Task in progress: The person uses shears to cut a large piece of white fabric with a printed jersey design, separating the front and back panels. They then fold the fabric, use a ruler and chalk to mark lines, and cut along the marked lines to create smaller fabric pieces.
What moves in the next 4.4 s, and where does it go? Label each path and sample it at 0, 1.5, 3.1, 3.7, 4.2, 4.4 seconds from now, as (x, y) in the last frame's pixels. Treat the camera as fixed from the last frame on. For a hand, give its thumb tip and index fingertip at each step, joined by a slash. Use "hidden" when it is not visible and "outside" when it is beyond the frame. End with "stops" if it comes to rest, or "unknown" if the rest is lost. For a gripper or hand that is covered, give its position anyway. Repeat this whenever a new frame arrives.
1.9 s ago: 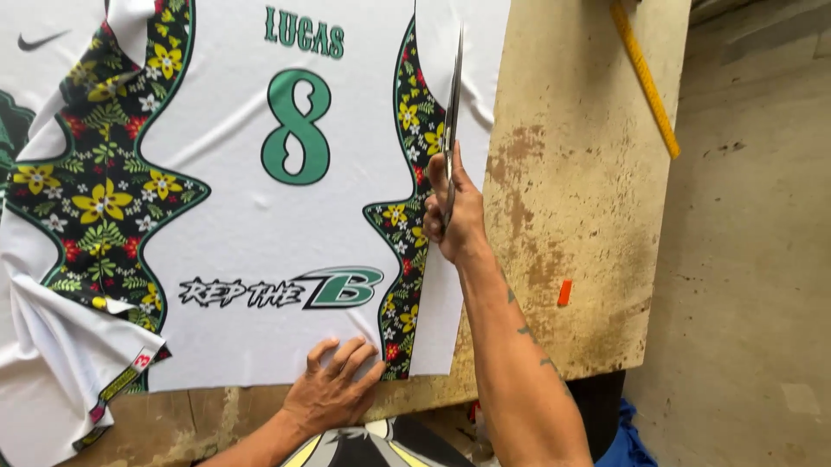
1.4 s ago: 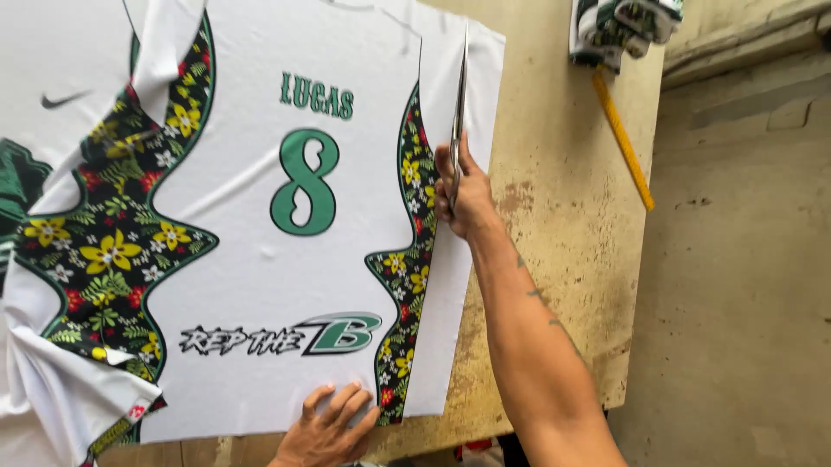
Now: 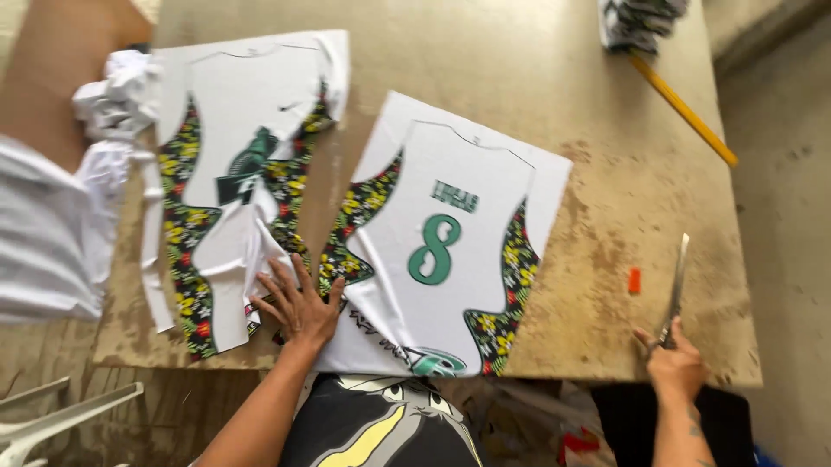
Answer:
large metal shears: (674, 301) hidden (624, 293) stops
white jersey back panel with green number 8: (435, 259) (377, 233) stops
white jersey front panel with dark logo: (244, 182) (270, 76) (388, 36) (391, 112) (383, 99) (358, 108)
left hand: (339, 281)/(291, 254) (203, 57)/(200, 55) (175, 83)/(169, 80) (232, 205)/(221, 197) (241, 137)/(234, 144) (212, 125)/(193, 120)
right hand: (635, 330)/(674, 323) (392, 50)/(392, 32) (602, 112)/(600, 101) (524, 215)/(519, 205) (509, 182)/(513, 176) (524, 167)/(532, 164)

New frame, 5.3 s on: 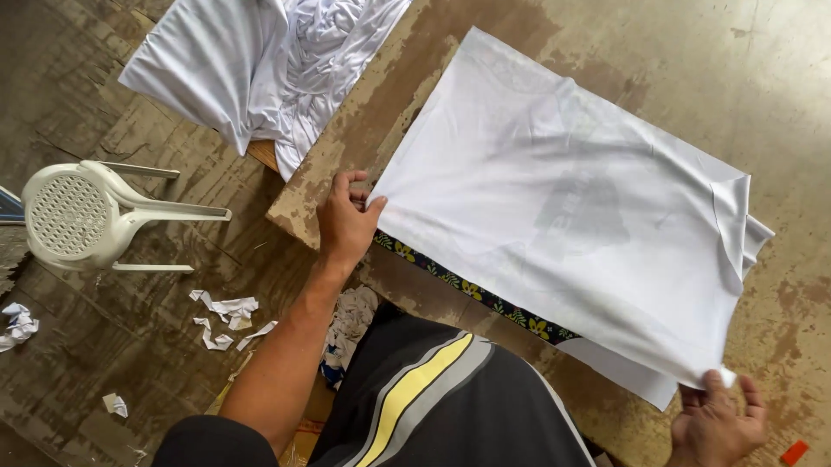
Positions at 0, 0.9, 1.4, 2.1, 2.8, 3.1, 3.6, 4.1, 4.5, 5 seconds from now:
white jersey back panel with green number 8: (519, 315) (519, 315) (519, 315) (389, 201) (805, 262) stops
white jersey front panel with dark logo: (565, 208) (552, 221) (554, 221) (553, 226) (555, 230) (524, 254) (530, 251) (532, 257) (538, 250) (542, 245)
left hand: (383, 199)/(364, 178) (366, 216)/(352, 197) (361, 221)/(351, 200) (383, 233)/(377, 209) (406, 251)/(402, 221) (389, 239)/(381, 215) (499, 140)/(493, 104) (490, 145)/(479, 112) (488, 111)/(486, 79) (496, 105)/(489, 74)
right hand: (714, 369)/(741, 375) (680, 398)/(707, 406) (670, 390)/(696, 400) (654, 383)/(672, 394) (611, 362)/(635, 354) (625, 373)/(643, 373) (696, 255)/(711, 259) (719, 259)/(721, 264) (735, 245)/(738, 250) (747, 231)/(749, 243)

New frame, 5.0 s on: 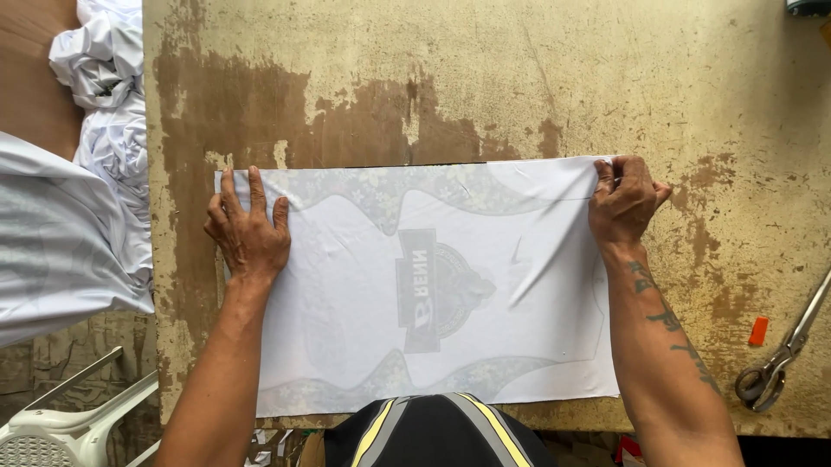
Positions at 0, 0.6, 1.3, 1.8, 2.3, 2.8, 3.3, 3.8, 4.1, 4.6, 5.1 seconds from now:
white jersey back panel with green number 8: (435, 165) hidden hidden hidden (441, 451) (433, 346) (432, 337) stops
white jersey front panel with dark logo: (422, 288) (420, 275) (420, 275) (422, 271) (429, 350) (432, 275) (430, 272) (267, 275) hidden hidden hidden
left hand: (283, 196)/(255, 169) (274, 182)/(237, 149) (257, 408)/(253, 391) (254, 410)/(251, 403) (205, 458)/(217, 451) (257, 307)/(240, 286) (247, 296)/(226, 270) (247, 304)/(226, 276) (246, 290)/(228, 266) (249, 289)/(234, 266) (330, 331)/(284, 294)
right hand: (598, 157)/(608, 167) (664, 153)/(675, 142) (592, 390)/(593, 376) (597, 385)/(590, 383) (658, 428)/(654, 410) (609, 308)/(616, 288) (611, 290)/(630, 271) (621, 283)/(642, 267) (615, 279)/(642, 268) (629, 300)/(640, 281) (620, 290)/(640, 269)

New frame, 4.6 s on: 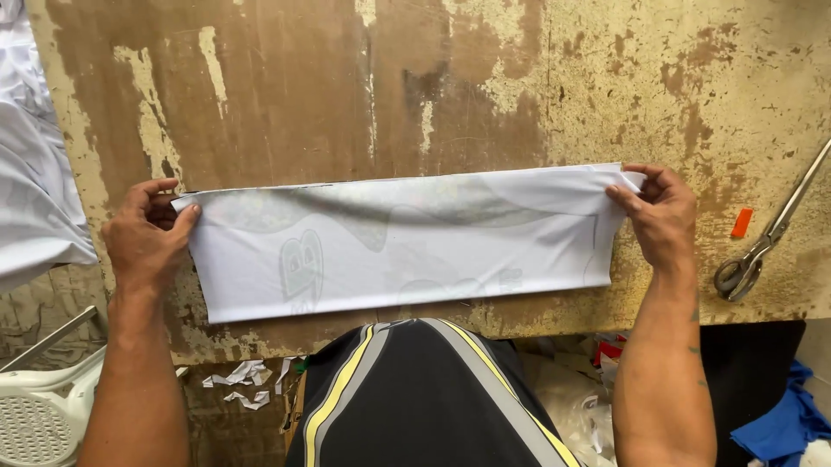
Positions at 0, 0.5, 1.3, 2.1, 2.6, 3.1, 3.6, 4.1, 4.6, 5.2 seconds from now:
yellow ruler: hidden hidden hidden hidden hidden hidden (617, 194) (536, 258) stops
orange tailor's chalk: (741, 223) (741, 223) (741, 223) (741, 223) (741, 223) (741, 223) (741, 223) (741, 223) (752, 212) (638, 245)
left hand: (196, 206)/(173, 180) (292, 243)/(232, 202) (541, 229)/(601, 167) (532, 230)/(550, 203) (520, 248)/(532, 212) (513, 255)/(514, 220) (285, 232)/(231, 205) (495, 272)/(492, 228) (545, 299)/(554, 242) (544, 300)/(548, 243)
right hand: (612, 188)/(623, 167) (602, 181)/(624, 157) (578, 201)/(596, 173) (783, 136)/(796, 131) unknown

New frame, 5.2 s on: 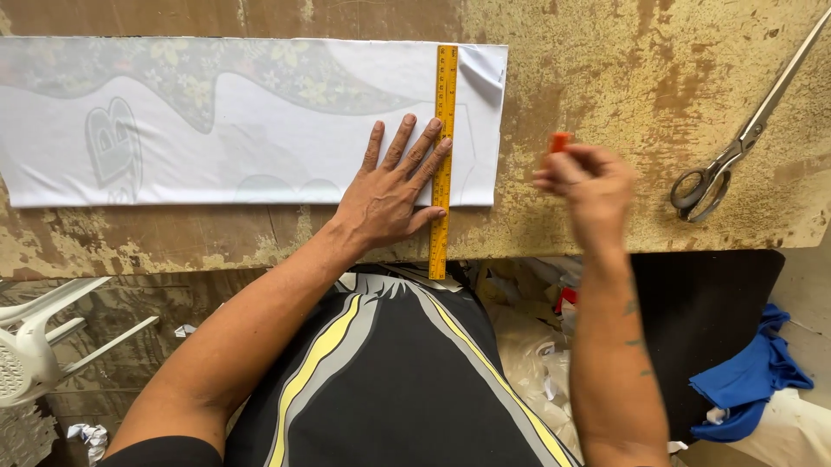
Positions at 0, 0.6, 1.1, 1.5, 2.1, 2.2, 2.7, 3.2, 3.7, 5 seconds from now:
yellow ruler: (443, 162) (442, 159) (421, 188) (437, 177) (447, 173) (449, 171) (449, 171) (448, 170) (449, 177) (483, 207)
orange tailor's chalk: (558, 144) (453, 188) (560, 214) (561, 167) (570, 165) (570, 163) (570, 157) (591, 162) (611, 166) hidden
left hand: (447, 212)/(450, 141) (446, 213)/(450, 144) (463, 227)/(474, 230) (434, 196)/(444, 172) (425, 210)/(443, 178) (425, 209)/(444, 178) (426, 212)/(445, 178) (428, 211)/(445, 179) (429, 221)/(444, 185) (474, 194)/(456, 152)
right hand: (558, 155)/(564, 145) (449, 207)/(456, 215) (537, 219)/(555, 194) (515, 187)/(517, 164) (523, 177)/(530, 161) (524, 176)/(532, 160) (525, 173)/(535, 151) (472, 166)/(456, 156) (612, 174)/(597, 158) (501, 268)/(518, 257)

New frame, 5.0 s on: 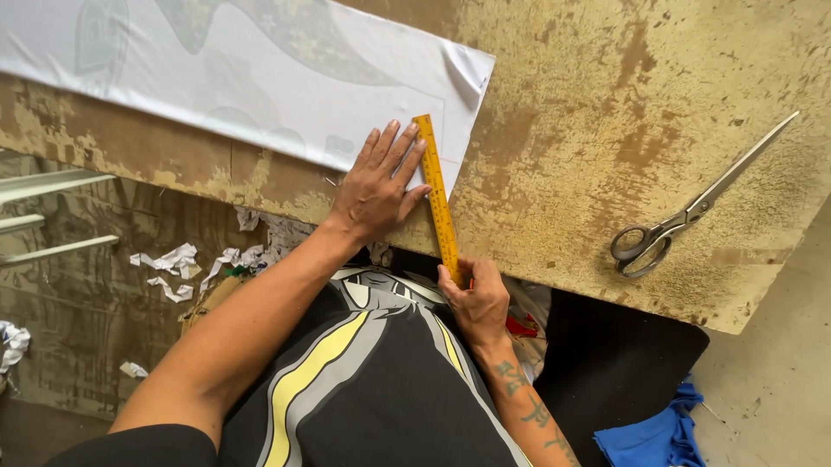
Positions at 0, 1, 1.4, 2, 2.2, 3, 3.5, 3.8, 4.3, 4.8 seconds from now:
yellow ruler: (439, 205) (436, 215) (436, 215) (437, 215) (438, 215) (434, 220) (381, 219) (382, 214) (384, 211) (366, 210)
orange tailor's chalk: hidden (456, 134) (431, 110) (470, 193) (438, 113) hidden hidden hidden hidden hidden
left hand: (431, 188)/(425, 144) (435, 185)/(426, 141) (431, 185)/(425, 140) (432, 184)/(425, 144) (431, 184)/(425, 144) (424, 193)/(420, 146) (386, 189)/(401, 143) (387, 183)/(403, 139) (394, 184)/(405, 140) (372, 180)/(385, 133)
right hand: (442, 270)/(461, 264) (460, 138)/(465, 125) (434, 108)/(437, 103) (467, 204)/(473, 203) (441, 117)/(441, 114) (468, 291)/(474, 298) (365, 293)/(362, 292) (363, 284)/(363, 284) (360, 283)/(359, 281) (342, 285)/(340, 283)

